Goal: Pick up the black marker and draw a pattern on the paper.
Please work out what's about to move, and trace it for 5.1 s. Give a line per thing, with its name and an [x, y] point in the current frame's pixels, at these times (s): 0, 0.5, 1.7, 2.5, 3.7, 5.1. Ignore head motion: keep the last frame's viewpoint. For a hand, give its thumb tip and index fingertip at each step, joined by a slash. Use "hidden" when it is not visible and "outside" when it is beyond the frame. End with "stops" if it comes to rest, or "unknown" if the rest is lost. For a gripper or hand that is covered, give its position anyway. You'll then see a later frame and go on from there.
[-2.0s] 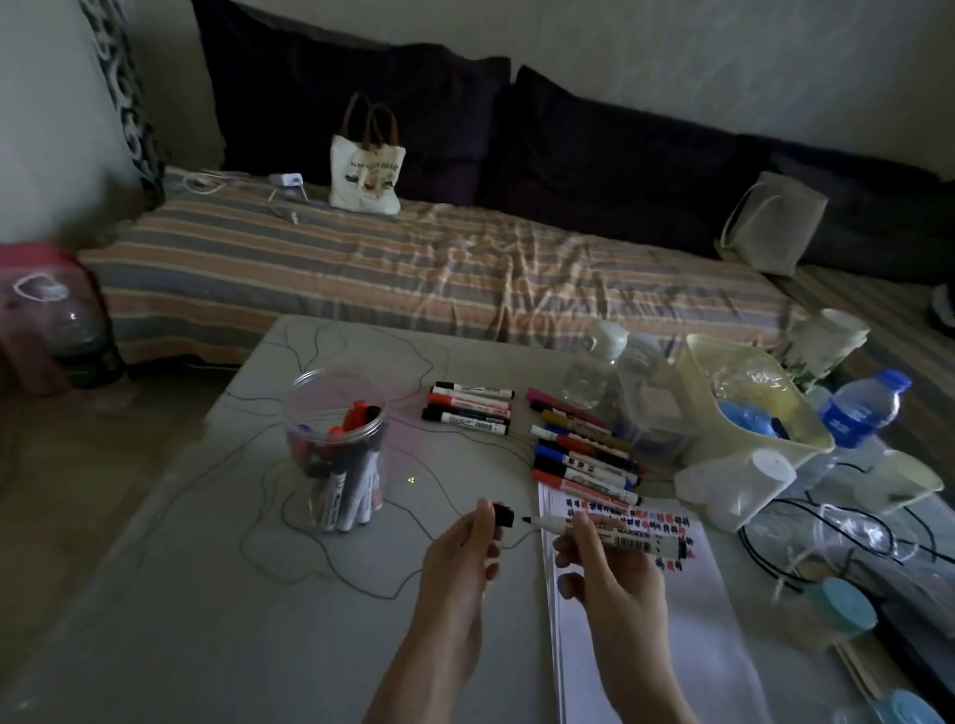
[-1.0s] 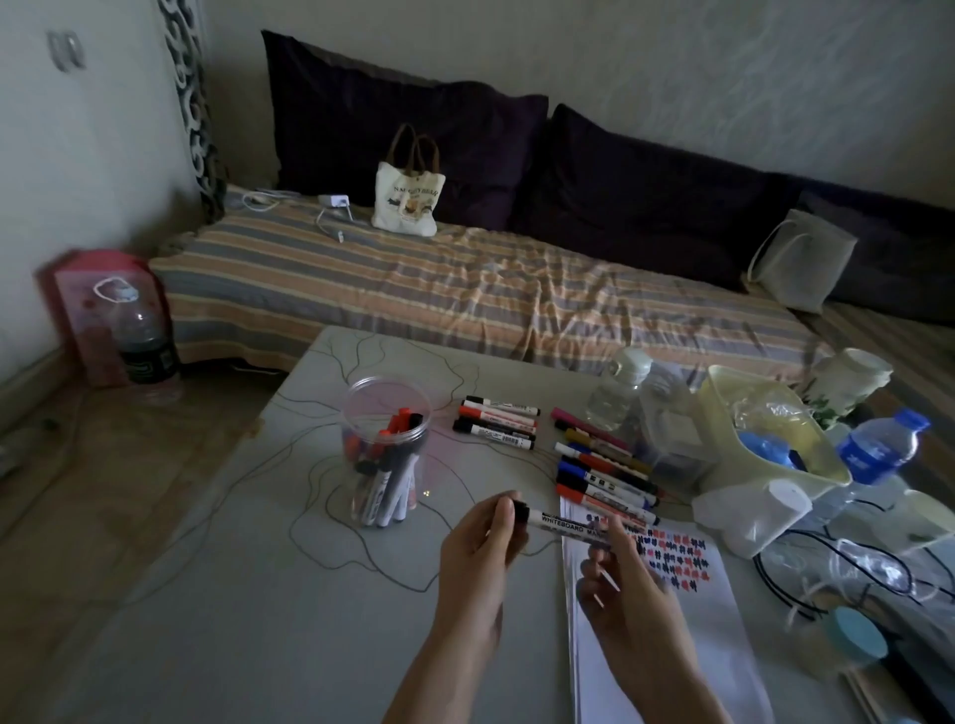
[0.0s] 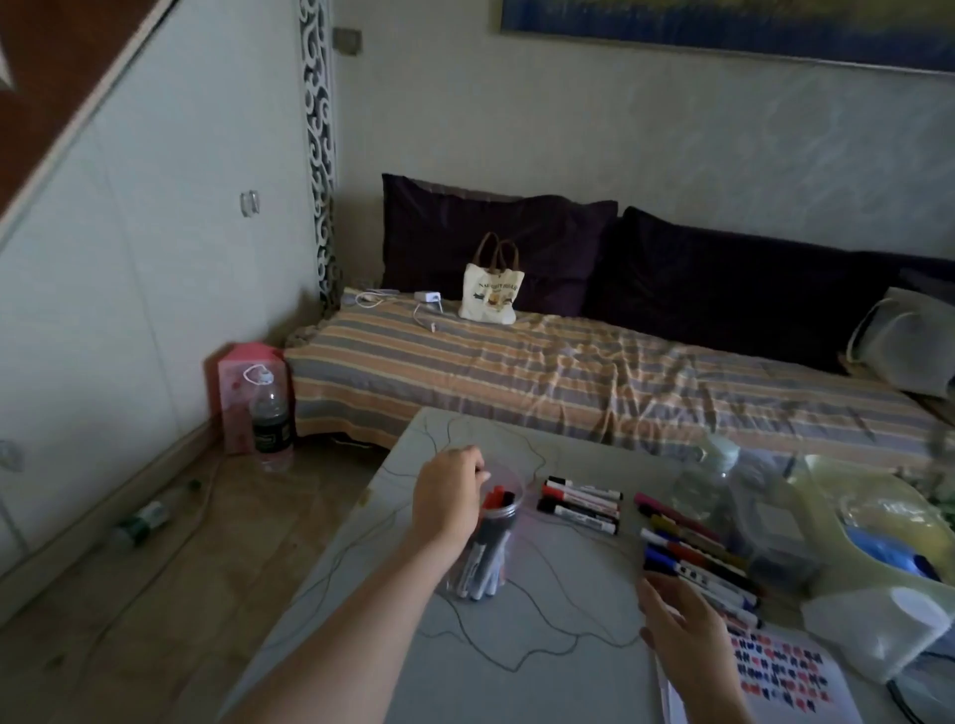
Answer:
white marker with black cap: [579, 518] [579, 518] [568, 532] [696, 669] [899, 695] [902, 702]
left hand: [483, 464]/[477, 471] [564, 598]/[562, 560] [578, 664]/[566, 611] [659, 628]/[672, 625] [698, 669]/[681, 650] [694, 672]/[680, 651]
right hand: [636, 576]/[635, 575] [616, 583]/[610, 547] [576, 542]/[583, 534] [692, 683]/[680, 701] [841, 687]/[840, 706] [837, 685]/[844, 717]

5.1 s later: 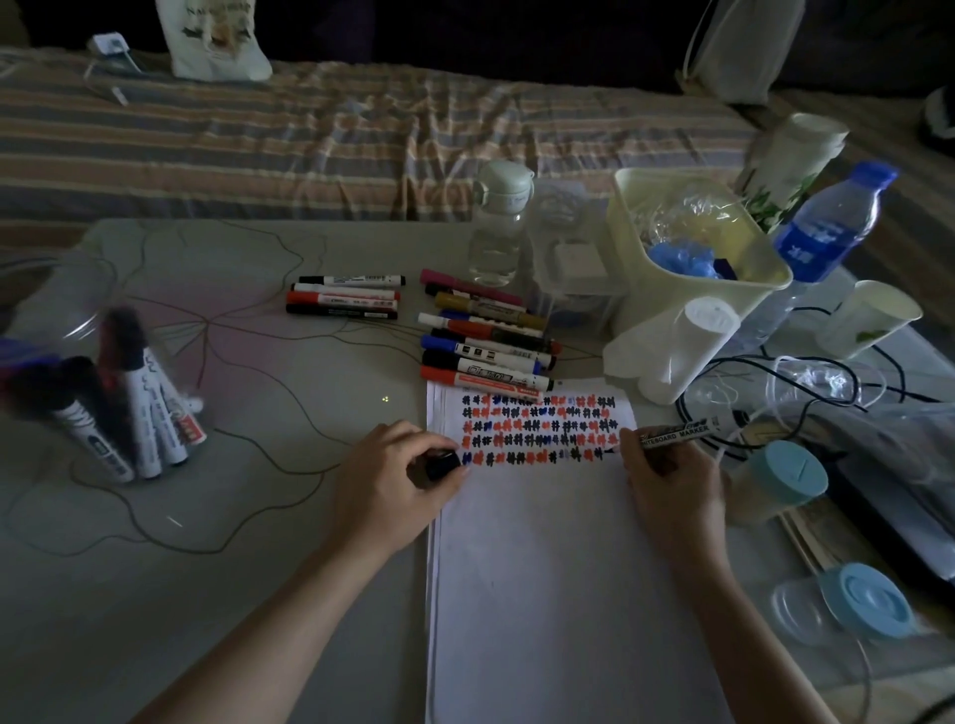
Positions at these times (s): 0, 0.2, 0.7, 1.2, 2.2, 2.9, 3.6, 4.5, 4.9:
white marker with black cap: [682, 433] [679, 431] [687, 433] [694, 430] [460, 451] [447, 452] [183, 410] [64, 295] [64, 295]
left hand: [471, 469]/[459, 450] [471, 467]/[459, 449] [472, 468]/[458, 450] [464, 461]/[457, 438] [262, 452]/[300, 437] [314, 442]/[327, 444] outside [160, 316]/[136, 277] [300, 455]/[288, 396]
right hand: [625, 430]/[631, 458] [624, 435]/[631, 458] [626, 429]/[629, 453] [641, 420]/[639, 445] [358, 429]/[340, 465] [335, 440]/[330, 481] [111, 485]/[95, 467] [327, 455]/[306, 424] [385, 407]/[370, 373]

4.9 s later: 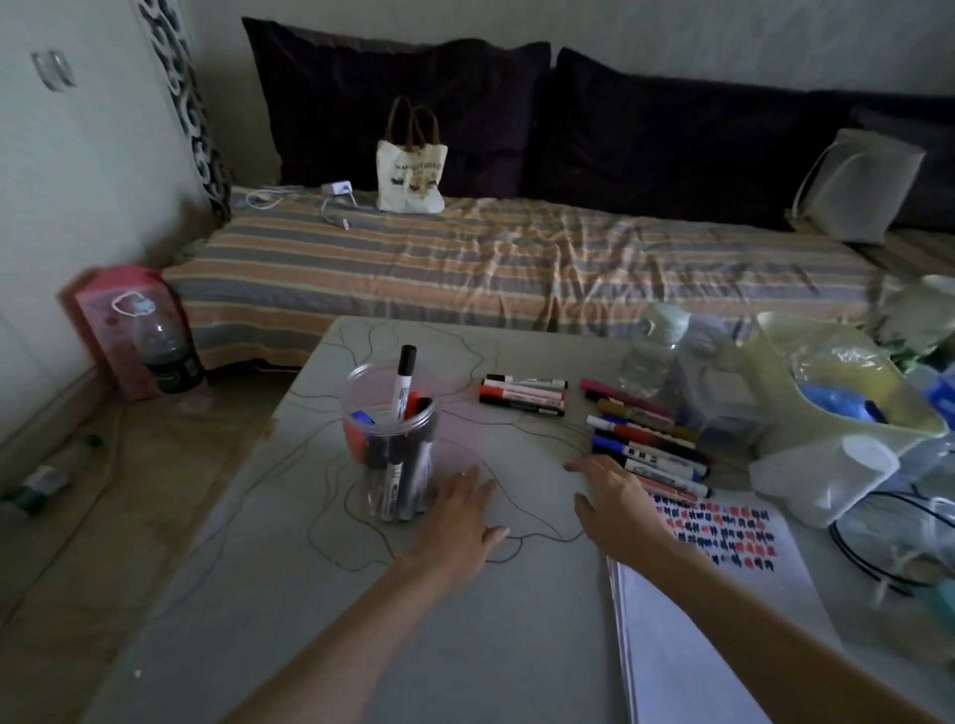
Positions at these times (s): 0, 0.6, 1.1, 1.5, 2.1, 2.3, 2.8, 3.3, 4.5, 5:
slim all-black marker: [522, 406] [516, 424] [566, 490] [631, 558] [678, 570] [733, 595] [872, 532] [865, 569] stops
left hand: [508, 520]/[494, 471] [513, 512]/[499, 465] [511, 491]/[483, 471] [601, 514]/[609, 511] [614, 511]/[645, 517] [566, 484]/[577, 483] [633, 559]/[618, 524] [661, 593]/[630, 524] stops
right hand: [579, 492]/[564, 462] [528, 433]/[538, 409] [573, 500]/[571, 496] [632, 570]/[622, 572] [681, 573]/[669, 612] [731, 597]/[718, 584] [817, 570]/[814, 542] [798, 548]/[795, 568] [802, 557]/[799, 578] [803, 557]/[801, 576]

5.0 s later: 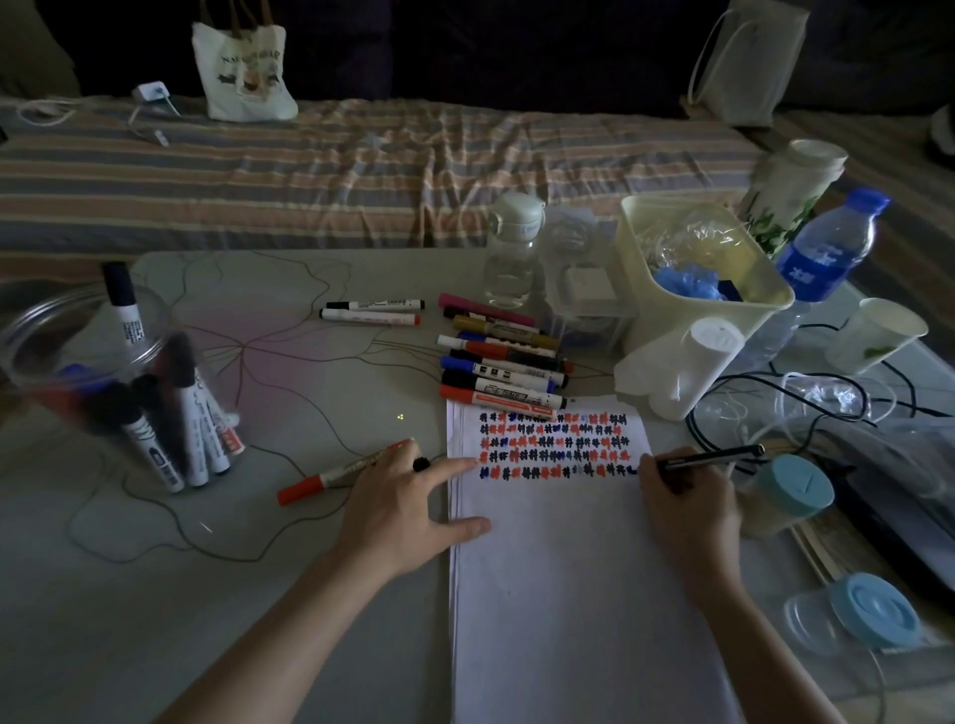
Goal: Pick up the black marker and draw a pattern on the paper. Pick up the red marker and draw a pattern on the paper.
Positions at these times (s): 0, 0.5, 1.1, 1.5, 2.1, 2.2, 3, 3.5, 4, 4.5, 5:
slim all-black marker: [703, 458] [693, 451] [465, 482] [414, 471] [140, 455] [52, 452] hidden hidden hidden hidden hidden
white marker with red cap: [337, 476] [337, 476] [337, 476] [337, 476] [337, 476] [337, 476] [351, 477] [353, 456] [401, 502] [570, 498] [727, 477]
left hand: [493, 523]/[474, 448] [413, 434]/[440, 422] [339, 472]/[361, 460] [347, 460]/[364, 444] [69, 422]/[59, 376] outside [94, 329]/[87, 328] [257, 479]/[251, 460] [355, 466]/[383, 470] [408, 475]/[418, 478] [510, 522]/[475, 440]
right hand: [650, 456]/[648, 476] [609, 440]/[610, 438] [413, 463]/[402, 482] [394, 452]/[362, 480] [201, 494]/[202, 490] [136, 492]/[133, 486] [376, 478]/[363, 441] [342, 466]/[353, 465] [369, 529]/[382, 538] [566, 520]/[535, 508] [669, 457]/[656, 461]

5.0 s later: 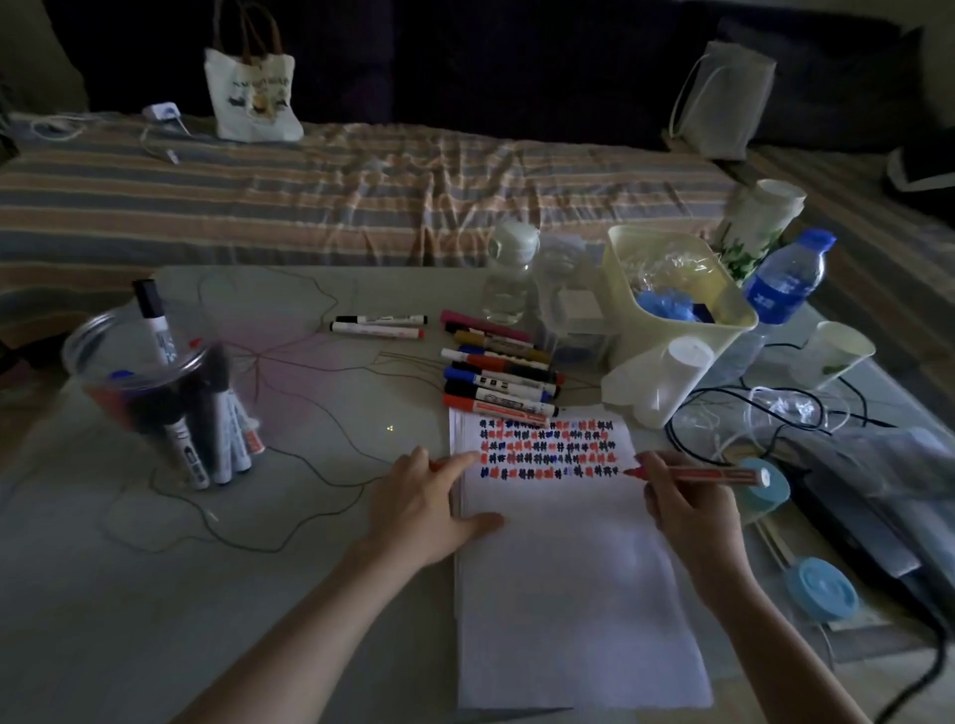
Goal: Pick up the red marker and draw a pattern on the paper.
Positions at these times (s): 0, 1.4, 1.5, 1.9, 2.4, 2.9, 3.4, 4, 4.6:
white marker with red cap: [698, 475] [685, 471] [683, 471] [685, 469] [698, 462] [570, 490] [474, 477] [455, 469] [399, 453]
left hand: [507, 515]/[475, 443] [504, 516]/[476, 443] [504, 516]/[476, 443] [504, 517]/[476, 444] [453, 458]/[449, 443] [399, 510]/[401, 488] [360, 479]/[371, 473] [369, 470]/[392, 470] [320, 457]/[313, 440]
right hand: [648, 458]/[637, 461] [640, 461]/[637, 465] [636, 461]/[634, 470] [639, 460]/[635, 473] [639, 450]/[647, 447] [515, 468]/[501, 479] [414, 472]/[411, 494] [389, 471]/[384, 486] [410, 453]/[401, 472]

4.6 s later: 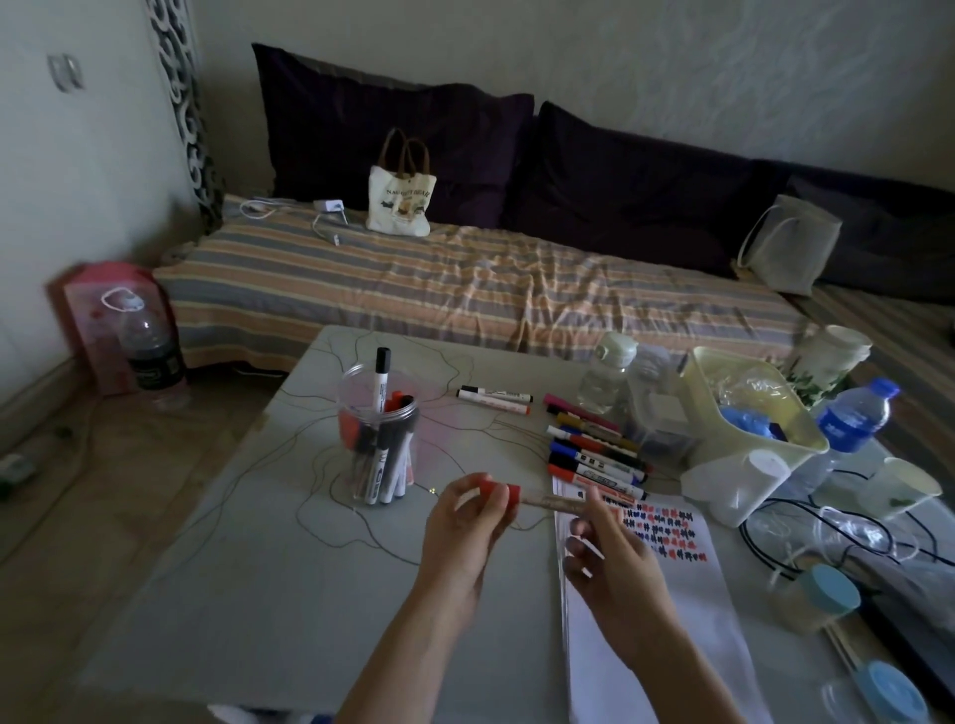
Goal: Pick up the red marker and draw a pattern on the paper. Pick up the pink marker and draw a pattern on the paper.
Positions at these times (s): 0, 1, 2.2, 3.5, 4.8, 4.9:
white marker with red cap: [542, 502] [373, 390] [368, 410] stops
slim pinkish-white marker with red end: [494, 402] [494, 402] [494, 402] [522, 483] [622, 551] [632, 535]
left hand: [506, 491]/[494, 479] [377, 375]/[361, 368] [482, 499]/[482, 471] [480, 480]/[474, 468] [531, 519]/[541, 514] [532, 534]/[557, 510]
right hand: [579, 498]/[561, 512] [540, 526]/[533, 520] [532, 511]/[527, 493] [531, 508]/[522, 504] [620, 550]/[616, 537] [628, 549]/[619, 543]

